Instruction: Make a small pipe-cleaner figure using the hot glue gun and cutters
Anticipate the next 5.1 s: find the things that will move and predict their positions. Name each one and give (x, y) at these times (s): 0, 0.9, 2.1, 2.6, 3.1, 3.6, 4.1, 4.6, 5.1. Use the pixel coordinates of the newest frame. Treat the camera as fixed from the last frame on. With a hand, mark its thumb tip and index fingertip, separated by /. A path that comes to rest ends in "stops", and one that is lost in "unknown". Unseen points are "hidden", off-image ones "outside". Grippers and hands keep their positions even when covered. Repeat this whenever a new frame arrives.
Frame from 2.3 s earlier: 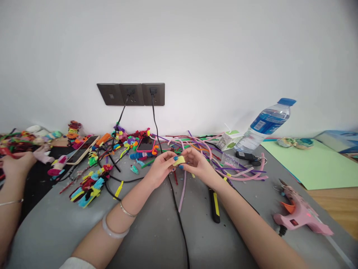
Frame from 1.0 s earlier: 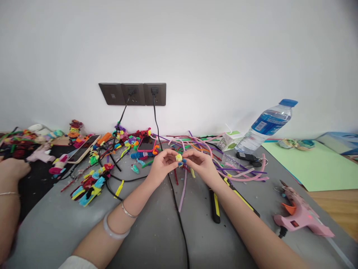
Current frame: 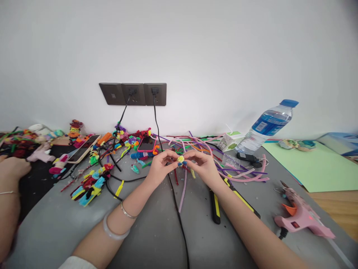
small yellow pipe-cleaner roll: (181, 159) (182, 161) (181, 161) (180, 159) (181, 159) (180, 159) (177, 158) (177, 158) (172, 154)
left hand: (181, 162)/(178, 159) (182, 165)/(179, 162) (183, 165)/(178, 162) (181, 163)/(179, 160) (179, 160)/(183, 157) (181, 167)/(182, 154) (180, 162)/(179, 153) (181, 161)/(185, 157) (177, 155)/(177, 154)
right hand: (184, 160)/(183, 159) (184, 162)/(183, 162) (183, 162)/(182, 161) (182, 161)/(183, 161) (182, 161)/(187, 162) (183, 158)/(182, 156) (181, 163)/(184, 159) (178, 166)/(184, 164) (184, 157)/(186, 158)

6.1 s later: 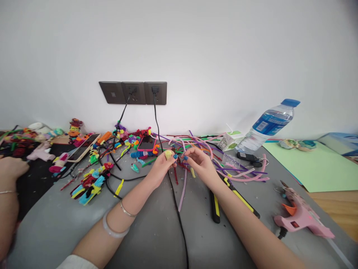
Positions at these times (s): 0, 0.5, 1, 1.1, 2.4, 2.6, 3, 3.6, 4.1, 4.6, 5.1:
small yellow pipe-cleaner roll: (169, 155) (167, 162) (172, 162) (173, 158) (177, 157) (182, 159) (183, 166) (183, 167) (183, 167) (184, 168) (185, 171)
black and yellow cutting pliers: (216, 190) (216, 190) (216, 190) (216, 190) (216, 190) (216, 190) (216, 190) (216, 190) (233, 203) (223, 205) (215, 206)
left hand: (178, 156)/(173, 158) (182, 162)/(169, 170) (184, 166)/(173, 169) (184, 163)/(177, 164) (179, 154)/(184, 159) (185, 161)/(188, 159) (187, 170)/(185, 165) (185, 171)/(184, 166) (186, 171)/(185, 168) (184, 171)/(186, 169) (183, 173)/(185, 171)
right hand: (184, 156)/(185, 157) (183, 158)/(186, 157) (184, 158)/(185, 157) (185, 155)/(186, 156) (191, 150)/(191, 154) (193, 149)/(192, 153) (214, 140)/(213, 140) (215, 200)/(228, 183) (236, 210)/(236, 192) (224, 211)/(222, 193) (218, 212)/(215, 197)

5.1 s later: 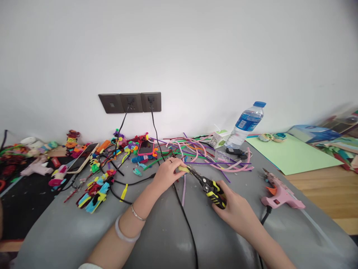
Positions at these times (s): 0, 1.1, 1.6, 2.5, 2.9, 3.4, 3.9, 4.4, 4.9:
small yellow pipe-cleaner roll: (184, 169) (184, 168) (183, 169) (184, 168) (182, 166) (182, 164) (184, 165) (183, 166) (177, 163)
black and yellow cutting pliers: (213, 191) (215, 188) (214, 190) (218, 187) (219, 185) (220, 191) (214, 180) stops
left hand: (183, 171)/(184, 169) (184, 171)/(187, 162) (183, 172)/(186, 164) (183, 171)/(186, 164) (182, 168)/(184, 165) (183, 168)/(184, 164) (185, 168)/(186, 164) (184, 168)/(182, 167) (179, 164)/(176, 164)
right hand: (217, 202)/(212, 189) (216, 198)/(215, 185) (217, 202)/(212, 188) (218, 195)/(215, 185) (213, 190)/(218, 183) (217, 197)/(224, 190) (209, 181)/(217, 174) (200, 164)/(197, 162) (176, 155)/(179, 164)

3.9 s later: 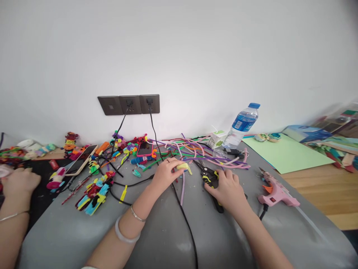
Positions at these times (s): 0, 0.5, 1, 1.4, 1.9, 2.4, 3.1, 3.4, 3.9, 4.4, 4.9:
left hand: (184, 169)/(185, 165) (183, 168)/(181, 168) (178, 165)/(174, 165) (168, 157)/(168, 151) (152, 153)/(146, 138) (167, 158)/(171, 150) (180, 167)/(181, 164) (180, 167)/(181, 165) (183, 163)/(180, 163) (181, 163)/(178, 163) (179, 162)/(177, 162)
right hand: (207, 181)/(215, 174) (198, 164)/(195, 162) (175, 156)/(178, 165) (183, 152)/(189, 164) (184, 152)/(189, 164) (183, 152)/(188, 164) (182, 154)/(186, 166) (181, 155)/(186, 166) (185, 154)/(187, 165) (167, 149)/(162, 149) (169, 147)/(165, 147)

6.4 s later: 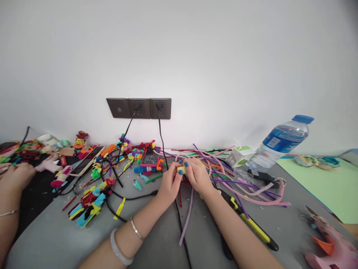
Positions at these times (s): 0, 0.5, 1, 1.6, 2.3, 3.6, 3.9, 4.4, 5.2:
small yellow pipe-cleaner roll: (181, 170) (184, 160) (184, 159) (185, 158) (185, 159) (173, 161) (172, 162) (179, 167) (190, 182)
left hand: (183, 170)/(184, 172) (182, 155)/(181, 168) (181, 156)/(179, 170) (182, 155)/(181, 163) (182, 155)/(185, 163) (184, 156)/(186, 151) (183, 156)/(185, 163) (195, 164)/(185, 177) (202, 179)/(190, 184)
right hand: (186, 162)/(186, 173) (186, 154)/(187, 166) (183, 154)/(188, 167) (185, 152)/(190, 165) (185, 153)/(187, 164) (179, 163)/(175, 160) (189, 158)/(183, 157) (200, 152)/(199, 145) (192, 159)/(185, 158)

